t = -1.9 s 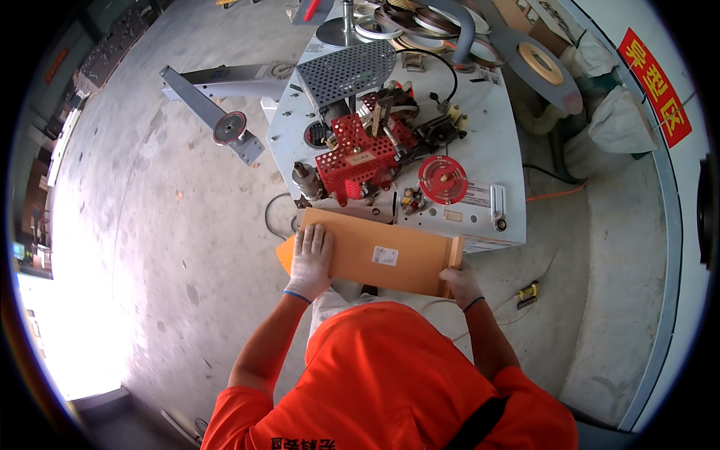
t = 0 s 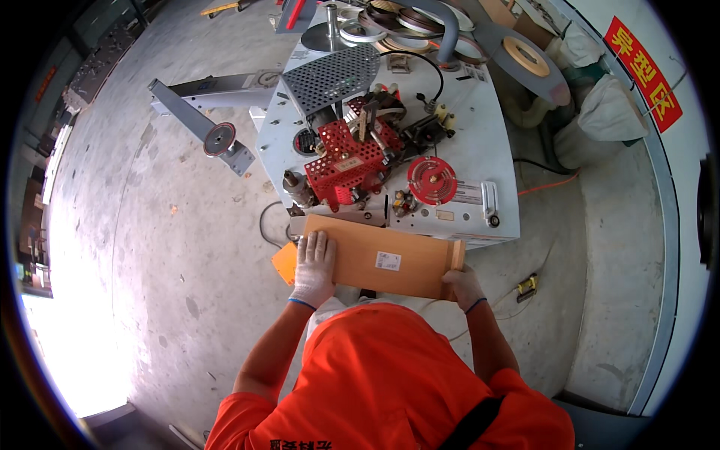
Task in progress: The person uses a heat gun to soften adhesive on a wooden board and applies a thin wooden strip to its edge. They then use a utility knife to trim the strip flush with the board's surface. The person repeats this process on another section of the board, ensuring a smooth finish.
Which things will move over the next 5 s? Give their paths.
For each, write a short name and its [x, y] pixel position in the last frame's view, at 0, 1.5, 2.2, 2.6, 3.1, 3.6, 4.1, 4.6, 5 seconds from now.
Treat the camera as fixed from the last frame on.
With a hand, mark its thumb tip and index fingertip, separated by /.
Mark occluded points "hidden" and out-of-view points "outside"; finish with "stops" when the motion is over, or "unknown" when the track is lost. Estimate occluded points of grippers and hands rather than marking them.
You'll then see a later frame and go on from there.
wooden board with white label: [382, 258] [389, 256] [385, 256] [385, 256] [384, 253] [381, 249] [373, 245] [367, 247] [361, 247]
left hand: [332, 275]/[331, 240] [335, 261]/[335, 233] [308, 211]/[301, 212] [300, 209]/[296, 210] [292, 212]/[289, 210] [285, 213]/[282, 213] [317, 274]/[313, 234] [315, 268]/[310, 231] [300, 265]/[302, 229]
right hand: [446, 276]/[442, 264] [455, 277]/[451, 263] [451, 278]/[447, 265] [451, 277]/[446, 264] [449, 275]/[446, 264] [446, 268]/[442, 259] [441, 261]/[439, 253] [437, 262]/[435, 251] [433, 262]/[432, 253]

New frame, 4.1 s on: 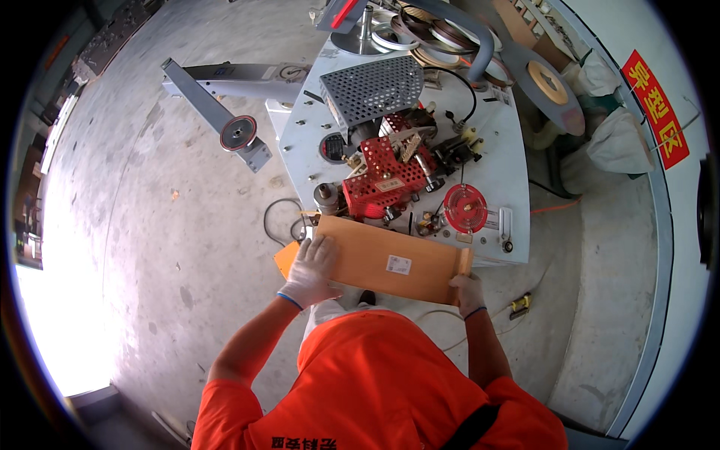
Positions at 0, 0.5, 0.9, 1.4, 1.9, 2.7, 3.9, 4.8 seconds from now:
wooden board with white label: [391, 260] [385, 261] [379, 261] [372, 262] [365, 259] [355, 259] [335, 251] [323, 247]
left hand: [334, 285]/[334, 244] [331, 278]/[331, 241] [316, 274]/[323, 239] [299, 272]/[321, 221] [292, 272]/[317, 222] [329, 261]/[338, 243] [314, 264]/[324, 236] [312, 268]/[321, 235]
right hand: [454, 280]/[452, 272] [450, 281]/[448, 270] [447, 281]/[445, 271] [440, 284]/[437, 275] [434, 280]/[433, 272] [423, 277]/[422, 268] [400, 269]/[398, 266] [383, 267]/[381, 259]

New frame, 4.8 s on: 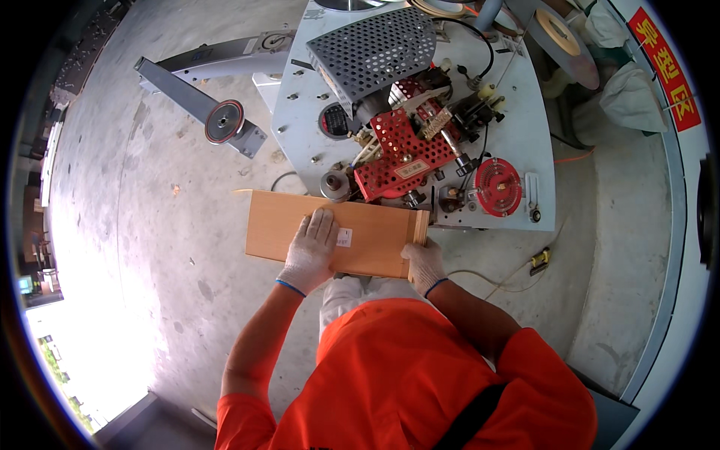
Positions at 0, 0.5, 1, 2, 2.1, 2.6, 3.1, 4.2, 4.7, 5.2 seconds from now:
wooden board with white label: [338, 234] [329, 233] [321, 229] [302, 224] [300, 222] [291, 222] [283, 218] [268, 221] [264, 233] [258, 245]
left hand: [329, 259]/[334, 222] [331, 261]/[339, 221] [322, 256]/[331, 216] [336, 255]/[349, 221] [332, 255]/[346, 221] [320, 256]/[335, 219] [312, 253]/[327, 215] [322, 212]/[328, 198] [315, 216]/[326, 198] [306, 223]/[318, 203]
right hand: [405, 248]/[402, 238] [398, 247]/[398, 237] [389, 245]/[392, 235] [370, 240]/[369, 236] [365, 244]/[366, 241] [355, 243]/[354, 242] [345, 241]/[347, 240] [327, 244]/[329, 248] [326, 247]/[331, 250] [323, 252]/[329, 258]

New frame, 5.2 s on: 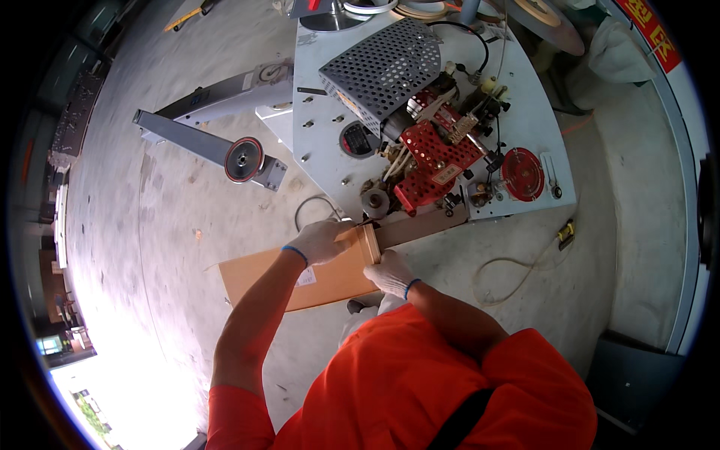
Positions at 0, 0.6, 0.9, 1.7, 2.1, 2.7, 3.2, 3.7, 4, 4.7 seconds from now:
wooden board with white label: [303, 273] [303, 291] [309, 316] outside outside outside outside outside outside outside
thin wood-look edge banding piece: hidden hidden hidden [293, 449] outside outside outside outside outside outside
left hand: [348, 243]/[354, 222] [346, 250]/[350, 231] [339, 262]/[340, 244] outside outside outside outside outside outside outside
right hand: [367, 268]/[373, 273] [369, 274]/[376, 280] [360, 283]/[363, 281] outside outside outside outside outside outside outside

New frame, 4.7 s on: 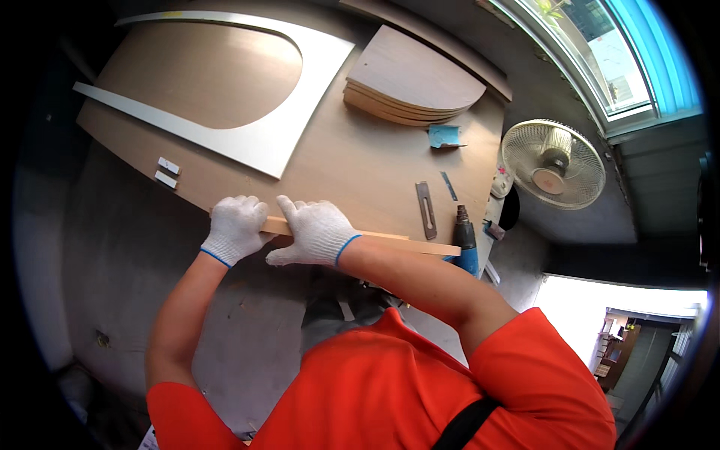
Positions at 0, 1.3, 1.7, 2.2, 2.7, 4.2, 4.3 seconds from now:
wooden board with white label: [326, 240] [333, 245] [321, 243] [332, 243] [348, 252] [362, 245] [362, 245]
thin wood-look edge banding piece: [430, 247] hidden hidden hidden [444, 246] [443, 253] [442, 252]
flat slotted metal blade: [426, 210] [426, 210] [426, 210] [426, 210] [426, 210] [412, 274] [411, 273]
left hand: [273, 233]/[259, 220] [272, 232]/[260, 218] [286, 230]/[275, 214] [277, 233]/[263, 221] [327, 233]/[315, 223] [406, 250]/[412, 239] [407, 250]/[412, 239]
right hand: [280, 261]/[296, 200] [375, 268]/[386, 218] [354, 262]/[365, 205] [312, 269]/[320, 203] [333, 236]/[336, 196] [410, 285]/[403, 269] [409, 284]/[403, 268]

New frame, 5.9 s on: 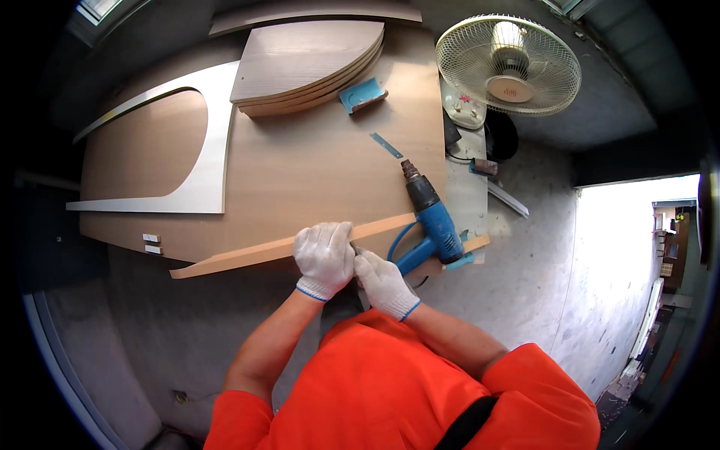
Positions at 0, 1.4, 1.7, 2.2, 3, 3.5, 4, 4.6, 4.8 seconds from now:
wooden board with white label: [276, 252] [272, 251] [274, 252] [272, 254] [274, 251] [282, 247] [272, 227] [262, 234] [262, 234]
thin wood-look edge banding piece: [384, 224] [393, 224] [392, 222] [392, 219] [368, 235] [370, 239] [363, 229] [396, 296] [340, 264]
flat slotted metal blade: [358, 252] [356, 248] [359, 248] [353, 246] [385, 208] [380, 232] [374, 217] [381, 261] [377, 200]
left hand: [347, 242]/[347, 224] [348, 242]/[347, 225] [349, 242]/[348, 225] [345, 242]/[347, 224] [341, 240]/[335, 211] [283, 254]/[282, 233] [268, 232]/[268, 212] [360, 285]/[365, 275] [328, 283]/[327, 281]
right hand: [358, 259]/[351, 255] [358, 256]/[353, 264] [359, 253]/[350, 255] [359, 251]/[352, 254] [373, 221]/[381, 216] [392, 241]/[394, 234] [384, 230]/[384, 219] [383, 280]/[374, 273] [374, 218]/[382, 202]

